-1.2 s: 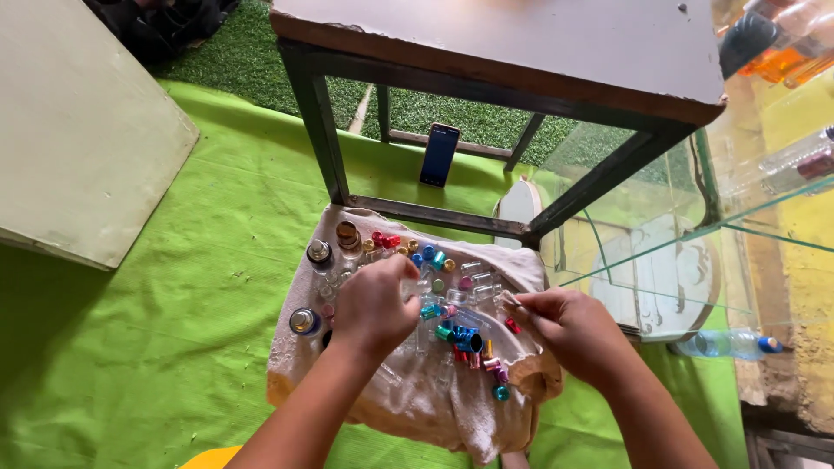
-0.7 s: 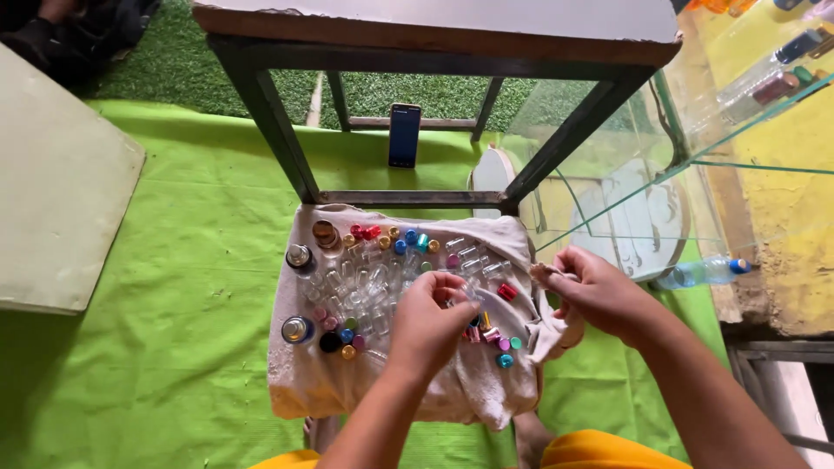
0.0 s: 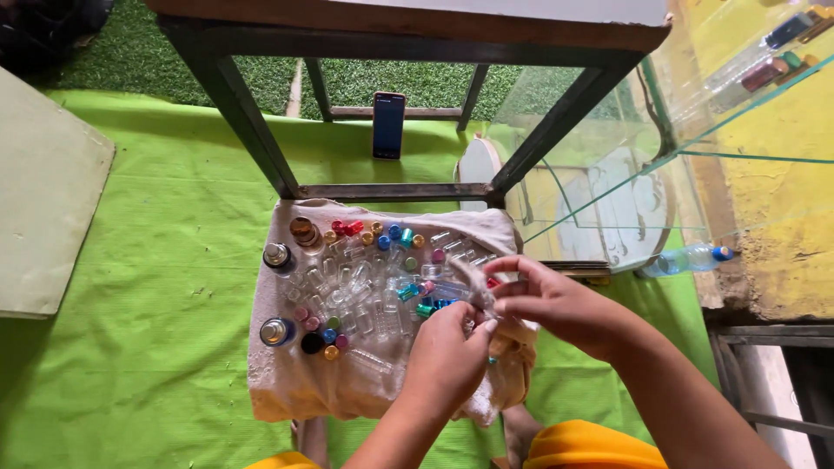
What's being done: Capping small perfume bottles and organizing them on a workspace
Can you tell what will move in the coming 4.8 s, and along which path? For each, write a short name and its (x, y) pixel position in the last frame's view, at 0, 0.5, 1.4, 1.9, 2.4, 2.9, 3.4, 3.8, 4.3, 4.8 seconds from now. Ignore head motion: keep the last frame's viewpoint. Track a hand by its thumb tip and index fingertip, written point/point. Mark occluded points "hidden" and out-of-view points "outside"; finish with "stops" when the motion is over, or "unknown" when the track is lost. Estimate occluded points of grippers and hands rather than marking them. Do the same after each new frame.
small clear glass bottle: (478, 319) (475, 327) (469, 308) (455, 303) (455, 305) (471, 296) (496, 298) stops
pale pink cloth: (506, 326) (500, 326) (506, 319) (528, 282) (533, 278) (511, 319) (517, 329) (517, 331) (518, 329) (515, 319)
left hand: (493, 322)/(486, 332) (489, 331)/(486, 331) (494, 302)/(494, 302) (458, 316)/(463, 293) (480, 310)/(465, 281) (468, 283)/(481, 307) (500, 299)/(510, 301) (517, 310)/(496, 265) (499, 298)/(497, 279) (493, 286)/(495, 287)
right hand: (502, 310)/(482, 277) (489, 319)/(476, 309) (505, 297)/(513, 301) (558, 252)/(567, 263) (567, 243)/(570, 255) (499, 297)/(481, 278) (506, 282)/(520, 309) (512, 276)/(525, 306) (517, 270)/(515, 300) (510, 273)/(508, 291)

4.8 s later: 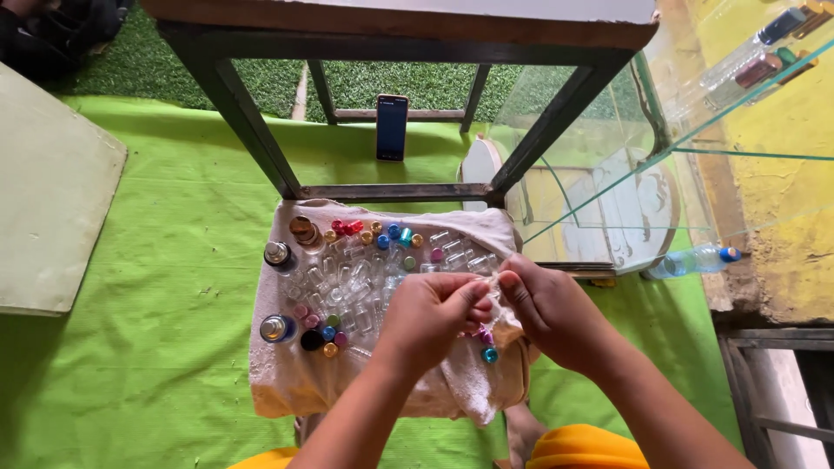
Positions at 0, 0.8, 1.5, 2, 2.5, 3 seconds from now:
small clear glass bottle: (489, 293) (485, 300) (469, 287) (474, 287) (385, 240) (370, 270)
pale pink cloth: (508, 317) (522, 285) (500, 316) (501, 319) (552, 314) (531, 326)
left hand: (487, 284)/(490, 285) (494, 306)/(496, 273) (469, 282)/(471, 261) (471, 287)/(477, 263) (380, 238)/(382, 208) (354, 216)/(358, 239)
right hand: (503, 271)/(503, 289) (531, 240)/(517, 249) (486, 284)/(471, 275) (499, 288)/(482, 280) (598, 293)/(579, 285) (511, 285)/(511, 289)

